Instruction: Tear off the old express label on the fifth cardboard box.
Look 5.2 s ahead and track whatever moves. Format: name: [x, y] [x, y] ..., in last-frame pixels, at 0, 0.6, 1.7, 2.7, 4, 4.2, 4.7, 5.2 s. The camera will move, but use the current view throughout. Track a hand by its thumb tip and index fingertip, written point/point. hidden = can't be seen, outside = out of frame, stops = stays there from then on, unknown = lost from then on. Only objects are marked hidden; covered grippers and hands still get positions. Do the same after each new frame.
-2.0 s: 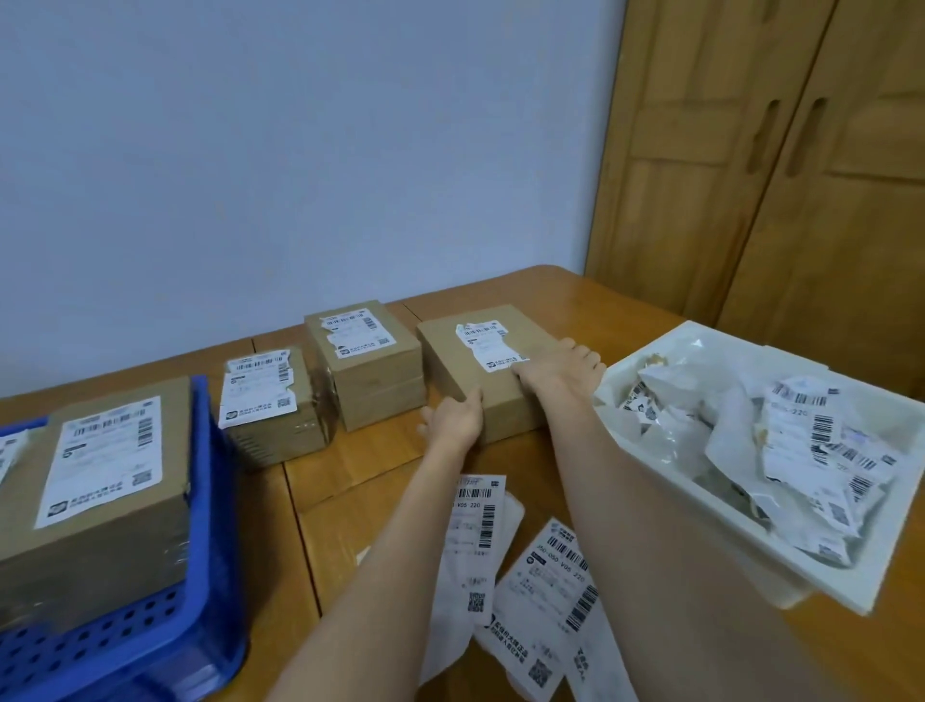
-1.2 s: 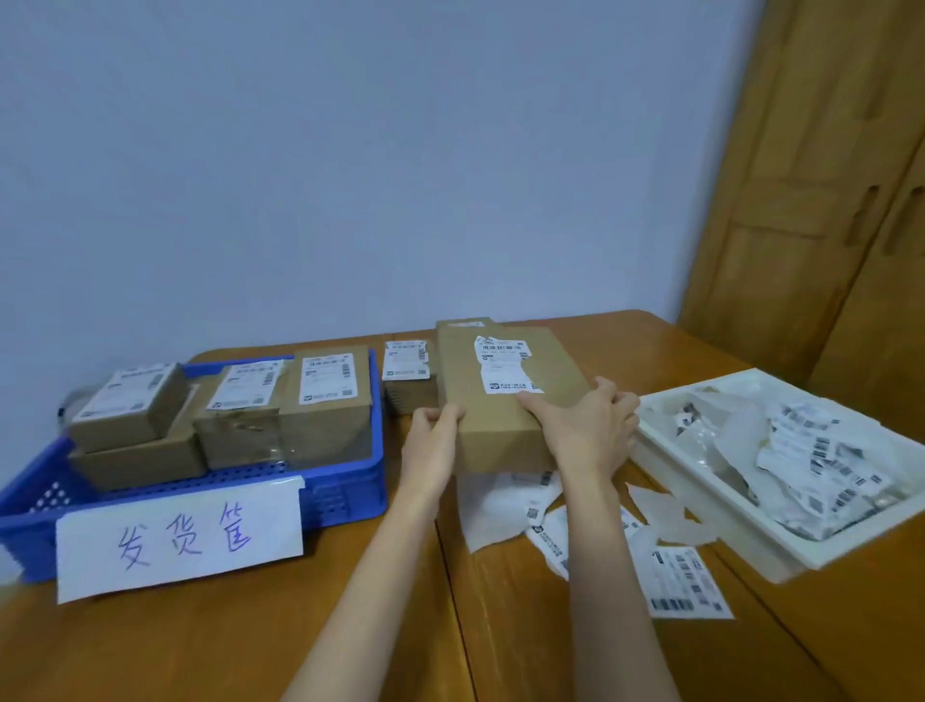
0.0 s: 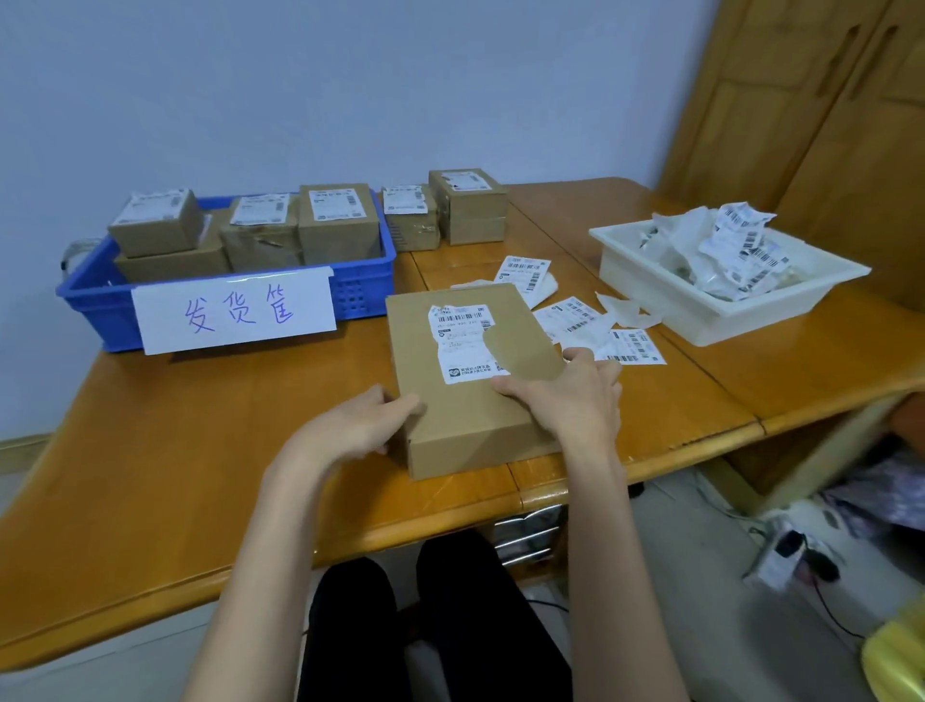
left hand: [421, 396]/[400, 407] [400, 301]/[384, 291] stops
right hand: [491, 373]/[567, 349] [457, 306]/[434, 296] [452, 310]/[447, 307] [471, 300]/[464, 302] [488, 306]/[479, 298] [489, 305]/[480, 299] [499, 304]/[490, 297] [498, 301]/[488, 299]

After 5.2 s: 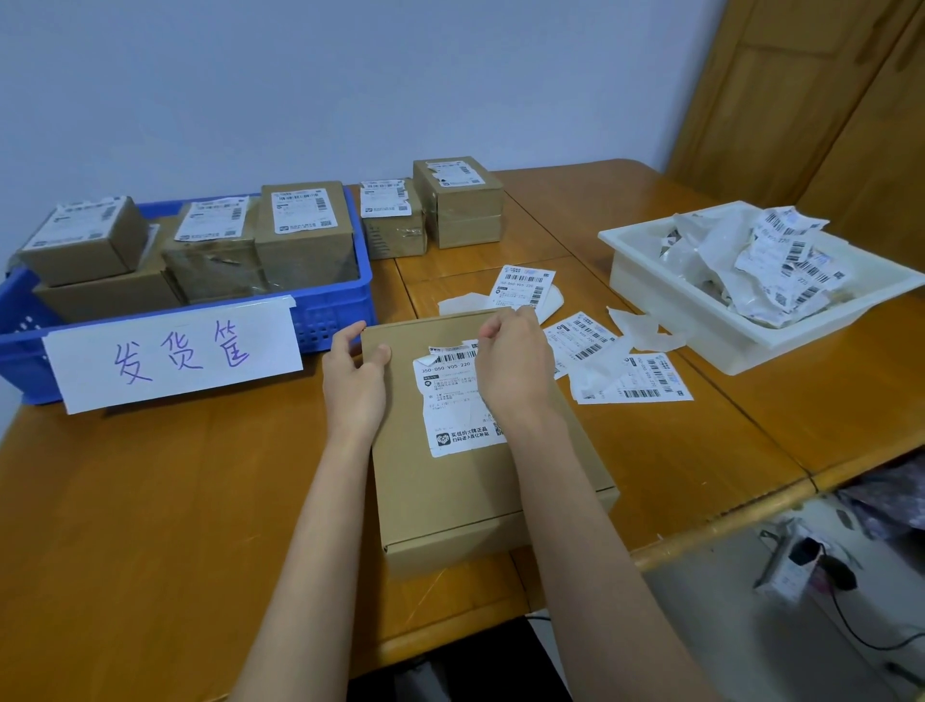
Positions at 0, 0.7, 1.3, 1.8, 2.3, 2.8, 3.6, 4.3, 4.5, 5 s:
right hand: [496, 333]/[483, 329] [491, 335]/[478, 332] [486, 333]/[480, 334] [490, 348]/[488, 299] [459, 347]/[463, 323] [458, 348]/[431, 332] [444, 346]/[433, 360] [451, 353]/[425, 370] [463, 346]/[431, 364] [405, 363]/[448, 392]

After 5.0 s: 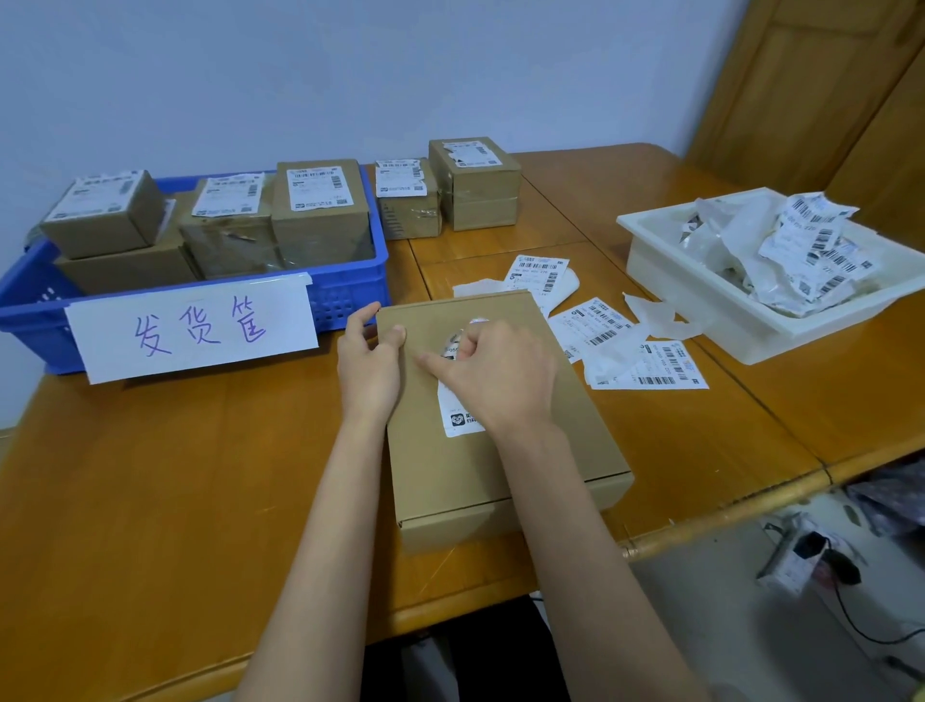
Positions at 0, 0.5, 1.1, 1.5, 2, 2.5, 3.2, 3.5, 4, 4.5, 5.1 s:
torn white express label: [455, 388] [462, 388] [473, 378] [467, 379] [472, 377] [468, 377] [461, 383] [460, 384] [457, 386] [457, 385] [466, 381]
right hand: [421, 342]/[464, 373] [455, 353]/[461, 365] [513, 329]/[499, 317] [496, 328]/[476, 327] [502, 332]/[510, 310] [497, 319]/[493, 303] [486, 335]/[466, 320] [469, 338]/[462, 331] [472, 339]/[463, 304] [476, 332]/[461, 324] [475, 323]/[492, 290]

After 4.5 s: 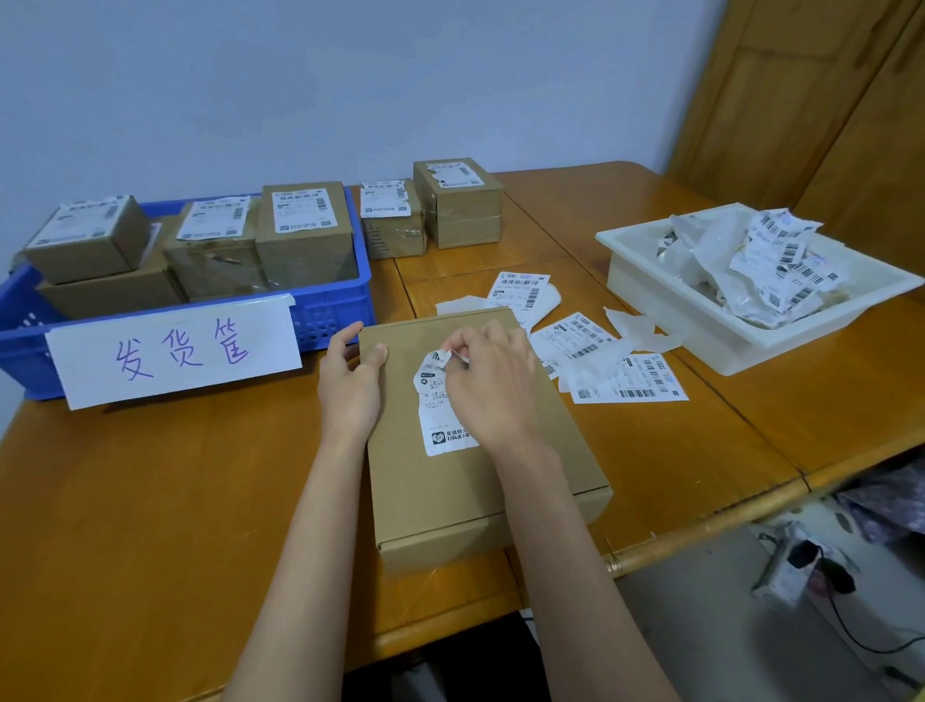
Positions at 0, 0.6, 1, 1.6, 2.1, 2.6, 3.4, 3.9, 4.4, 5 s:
torn white express label: [439, 402] [447, 399] [437, 377] [437, 395] [442, 382] stops
right hand: [457, 350]/[443, 342] [455, 341]/[471, 308] [390, 390]/[436, 395] [435, 353]/[440, 377] [427, 391]/[432, 396] [418, 399]/[432, 395] [428, 390]/[445, 396] [428, 396]/[421, 397] [418, 404]/[429, 383] [424, 396]/[434, 381]

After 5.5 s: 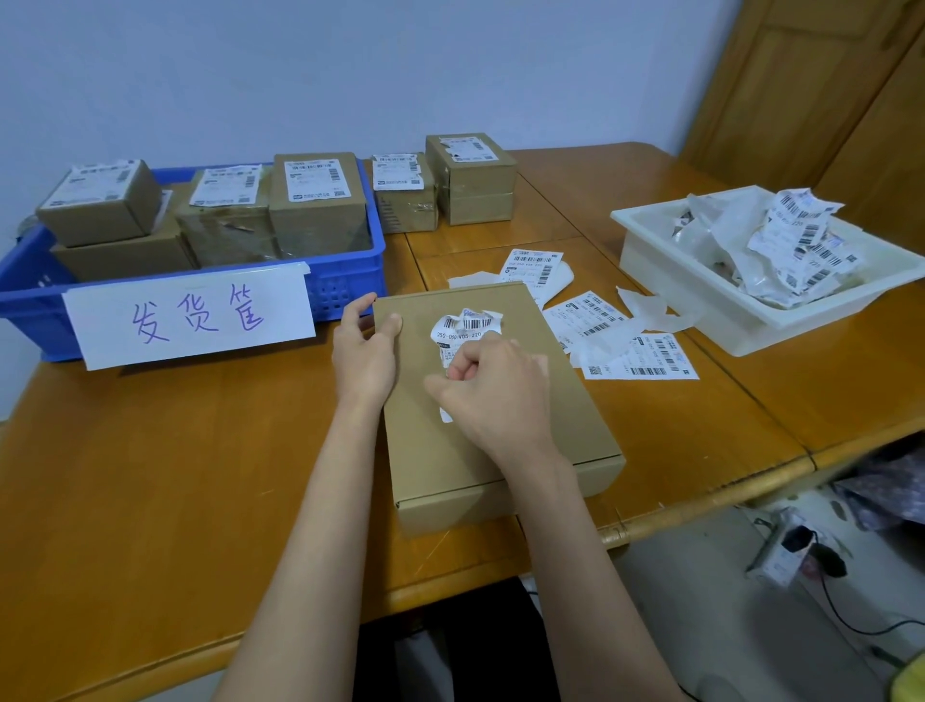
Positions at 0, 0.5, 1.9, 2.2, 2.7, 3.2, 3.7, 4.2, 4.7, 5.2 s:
right hand: [440, 376]/[451, 392] [455, 363]/[475, 386] [442, 400]/[458, 408] [459, 391]/[472, 404] [448, 399]/[467, 404] [441, 407]/[458, 411] [446, 396]/[467, 391] [469, 389]/[481, 399] [490, 357]/[497, 361] [475, 397]/[482, 405]

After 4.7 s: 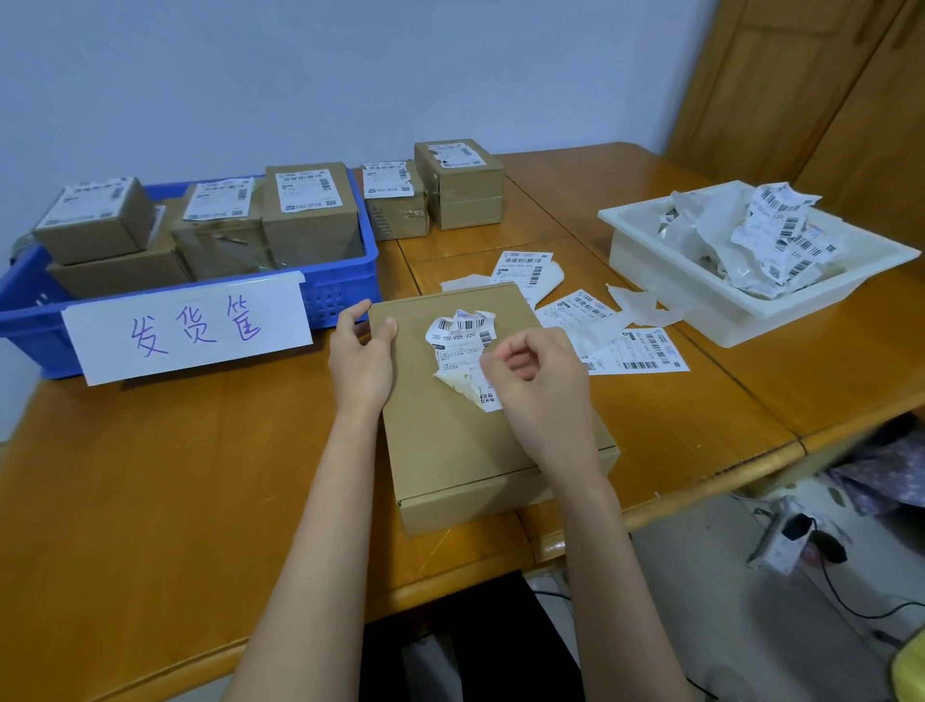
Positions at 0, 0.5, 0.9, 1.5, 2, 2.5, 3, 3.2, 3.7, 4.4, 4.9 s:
torn white express label: [464, 358] [462, 352] [461, 352] [461, 347] [463, 349] [460, 343] [453, 336] [455, 332] [457, 328] [464, 325] [462, 348]
right hand: [484, 356]/[491, 360] [471, 396]/[479, 404] [464, 385]/[476, 376] [475, 370]/[484, 353] [465, 393]/[472, 352] [452, 367]/[464, 349] [419, 355]/[444, 348] [441, 342]/[443, 349] [465, 356]/[460, 358] [456, 360]/[458, 366] [468, 340]/[466, 364]

